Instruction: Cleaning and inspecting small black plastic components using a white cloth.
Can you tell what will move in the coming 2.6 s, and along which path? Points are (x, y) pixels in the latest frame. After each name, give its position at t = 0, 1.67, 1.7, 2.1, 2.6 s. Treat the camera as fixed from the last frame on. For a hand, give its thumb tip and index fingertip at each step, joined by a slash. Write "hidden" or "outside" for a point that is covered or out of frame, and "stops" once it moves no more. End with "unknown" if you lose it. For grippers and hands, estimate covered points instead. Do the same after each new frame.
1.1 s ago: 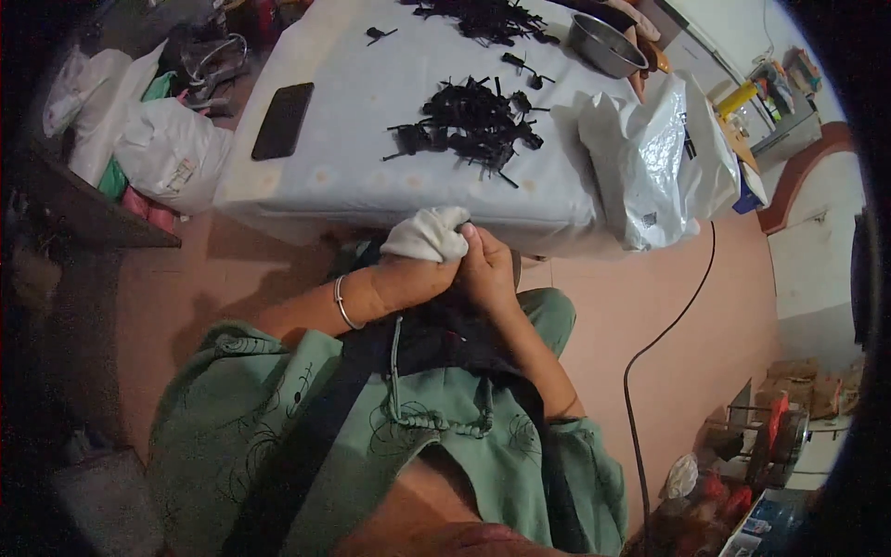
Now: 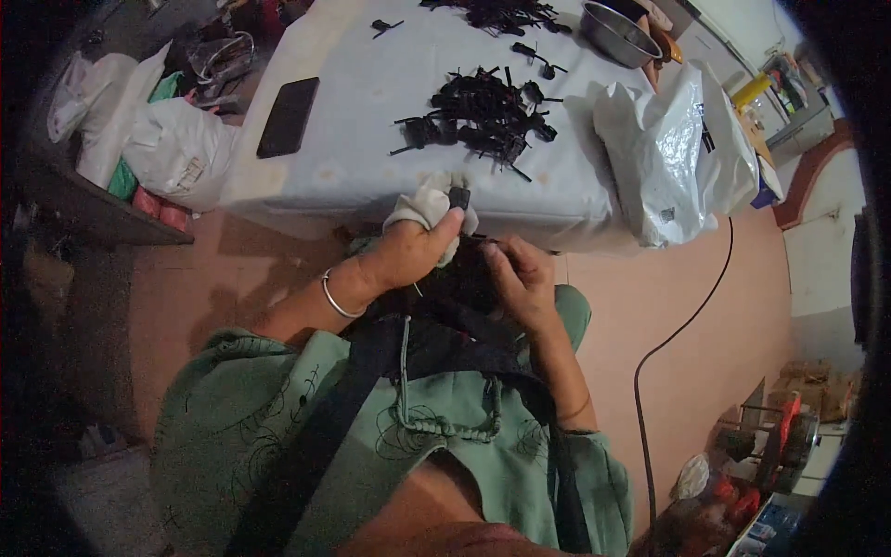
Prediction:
small black plastic component: (459, 201) (478, 192) (477, 193) (483, 213) (487, 215)
left hand: (460, 217)/(467, 193) (466, 191)/(478, 191) (468, 193)/(477, 191) (482, 228)/(489, 209) (483, 229)/(487, 213)
right hand: (485, 249)/(483, 242) (488, 232)/(501, 226) (487, 231)/(502, 225) (492, 215)/(495, 226) (489, 223)/(481, 238)

